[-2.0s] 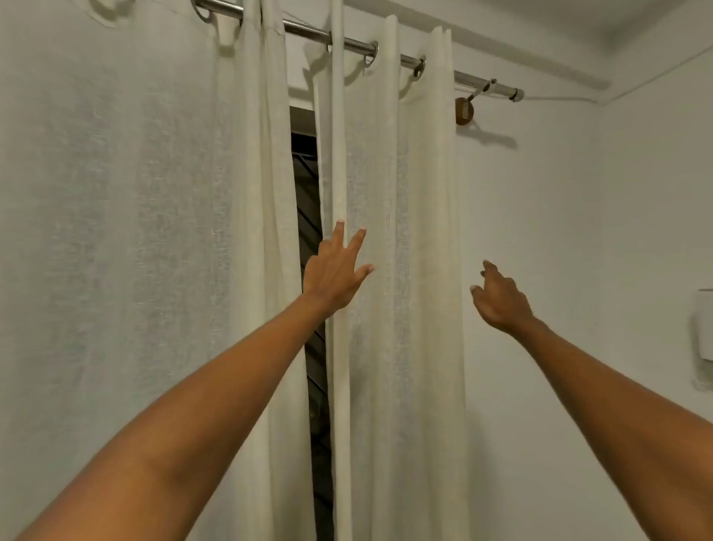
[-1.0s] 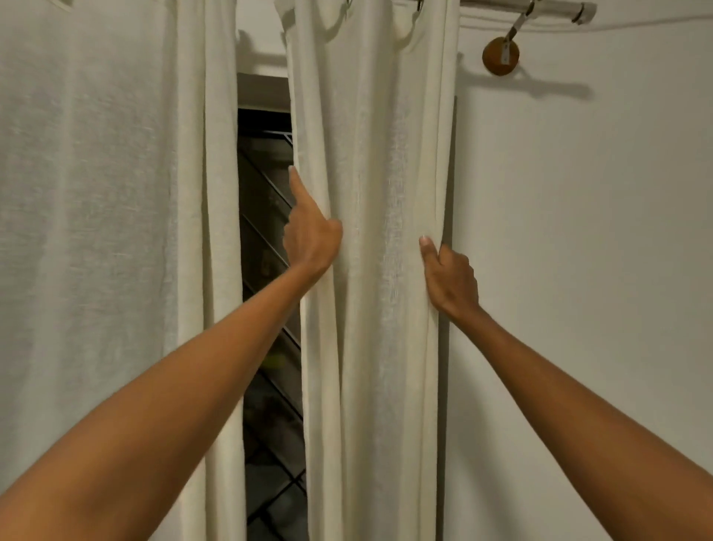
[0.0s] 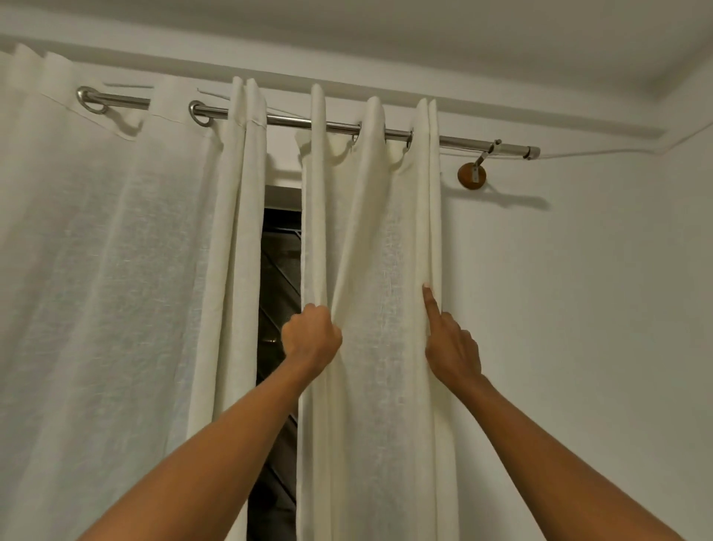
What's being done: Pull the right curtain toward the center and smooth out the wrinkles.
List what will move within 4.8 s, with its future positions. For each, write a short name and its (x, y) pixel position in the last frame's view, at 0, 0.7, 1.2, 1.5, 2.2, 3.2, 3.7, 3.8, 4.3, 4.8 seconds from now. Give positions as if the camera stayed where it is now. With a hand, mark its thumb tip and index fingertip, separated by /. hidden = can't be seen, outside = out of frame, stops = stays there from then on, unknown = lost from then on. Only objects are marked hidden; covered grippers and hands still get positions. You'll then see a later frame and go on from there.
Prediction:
cream eyelet curtain panel: (377, 335) (379, 360) (382, 380) (379, 365) (410, 339) (388, 311) (382, 307) (375, 304) (371, 325) (376, 407)
left hand: (331, 324)/(325, 334) (354, 320)/(338, 331) (346, 295)/(331, 282) (341, 314)/(331, 301) (427, 287)/(423, 300) (346, 204)/(335, 193) (350, 175)/(350, 173) (378, 175)/(381, 176) (360, 232)/(355, 206) (359, 300)/(363, 279)
right hand: (440, 337)/(431, 287) (446, 326)/(443, 310) (416, 333)/(447, 314) (403, 339)/(421, 318) (415, 306)/(416, 300) (416, 218)/(445, 195) (410, 205)/(408, 185) (392, 189)/(385, 180) (382, 229)/(403, 202) (403, 296)/(415, 287)

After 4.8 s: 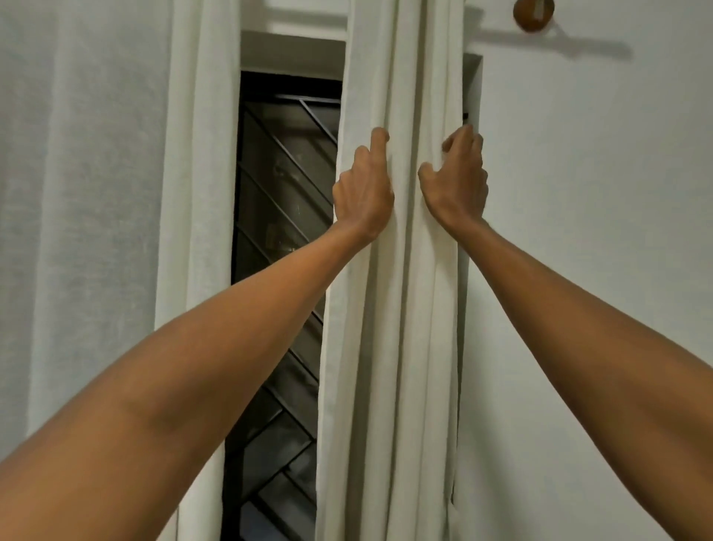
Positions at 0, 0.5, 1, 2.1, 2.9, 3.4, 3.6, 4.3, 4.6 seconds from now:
cream eyelet curtain panel: (396, 290) (394, 335) (401, 262) (397, 376) (389, 505) (386, 529) (396, 528) outside outside
left hand: (377, 168)/(383, 142) (369, 92)/(392, 38) (384, 66)/(391, 61) (380, 344)/(378, 307) (353, 529)/(367, 480) outside/(372, 511) outside/(384, 514) outside outside
right hand: (432, 165)/(448, 152) (355, 178)/(381, 169) (380, 237)/(375, 244) (354, 422)/(359, 422) outside outside outside outside outside

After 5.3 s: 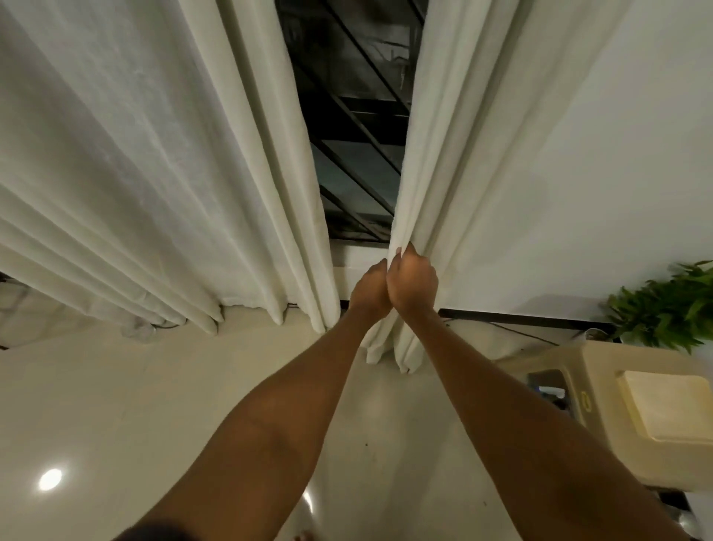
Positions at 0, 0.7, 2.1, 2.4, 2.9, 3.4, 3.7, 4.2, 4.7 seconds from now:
cream eyelet curtain panel: (457, 134) (405, 284) (415, 255) (413, 258) (426, 236) (465, 199) (462, 193) hidden hidden
left hand: (400, 279)/(395, 276) (372, 348)/(369, 351) (370, 370)/(361, 367) (361, 403)/(353, 399) unknown
right hand: (398, 249)/(401, 253) (392, 249)/(387, 264) (370, 323)/(369, 330) (369, 326)/(368, 341) (364, 315)/(378, 299) (408, 242)/(434, 212) (455, 189)/(473, 175) unknown

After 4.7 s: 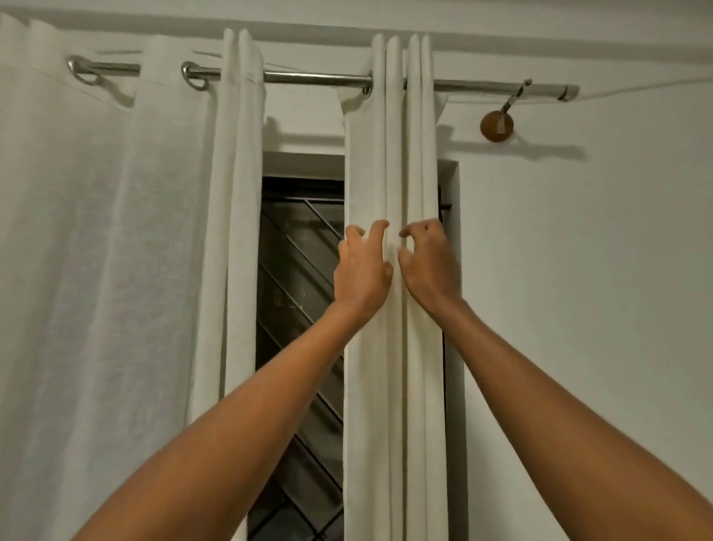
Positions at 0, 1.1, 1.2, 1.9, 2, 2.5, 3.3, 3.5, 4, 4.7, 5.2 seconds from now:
cream eyelet curtain panel: (393, 312) (395, 299) (396, 300) (394, 353) (388, 396) (394, 439) outside outside outside outside outside
left hand: (385, 264)/(384, 224) (396, 207)/(389, 209) (388, 209)/(387, 209) (394, 280)/(388, 285) (384, 325)/(377, 329) (388, 412)/(381, 409) outside outside outside outside outside
right hand: (405, 244)/(405, 234) (398, 161)/(404, 164) (393, 152)/(398, 154) (385, 166)/(393, 160) (377, 190)/(377, 189) (406, 292)/(394, 293) (393, 501)/(390, 515) outside outside outside outside

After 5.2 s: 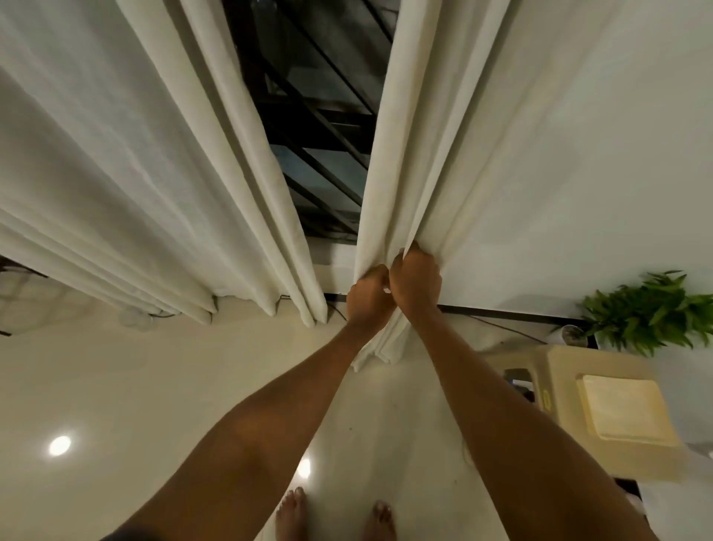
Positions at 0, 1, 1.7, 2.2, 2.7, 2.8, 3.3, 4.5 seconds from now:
cream eyelet curtain panel: (429, 156) (384, 247) (401, 223) (416, 201) outside hidden hidden hidden
left hand: (396, 286)/(393, 288) (330, 314)/(325, 302) unknown
right hand: (406, 253)/(402, 257) (364, 317)/(367, 309) unknown

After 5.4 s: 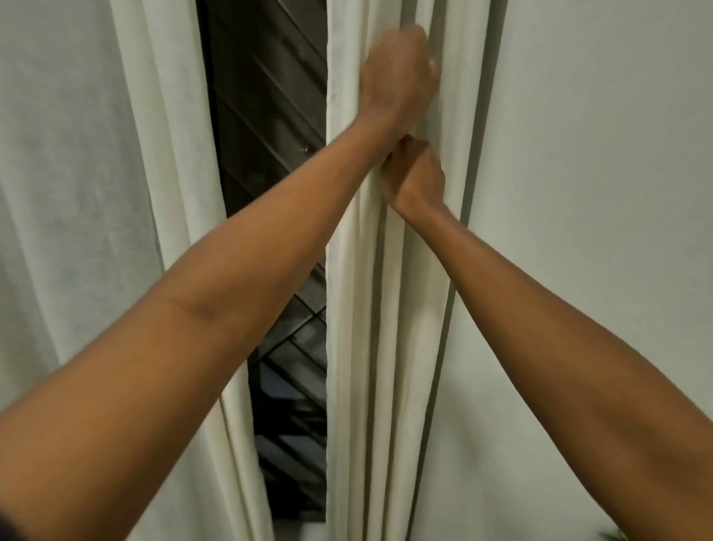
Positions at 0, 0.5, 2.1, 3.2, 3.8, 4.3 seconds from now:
cream eyelet curtain panel: (390, 268) (372, 353) hidden (389, 213) (393, 96) (410, 5)
left hand: (417, 55)/(418, 75) (387, 251)/(382, 254) unknown
right hand: (399, 157)/(390, 167) (382, 327)/(379, 328) unknown

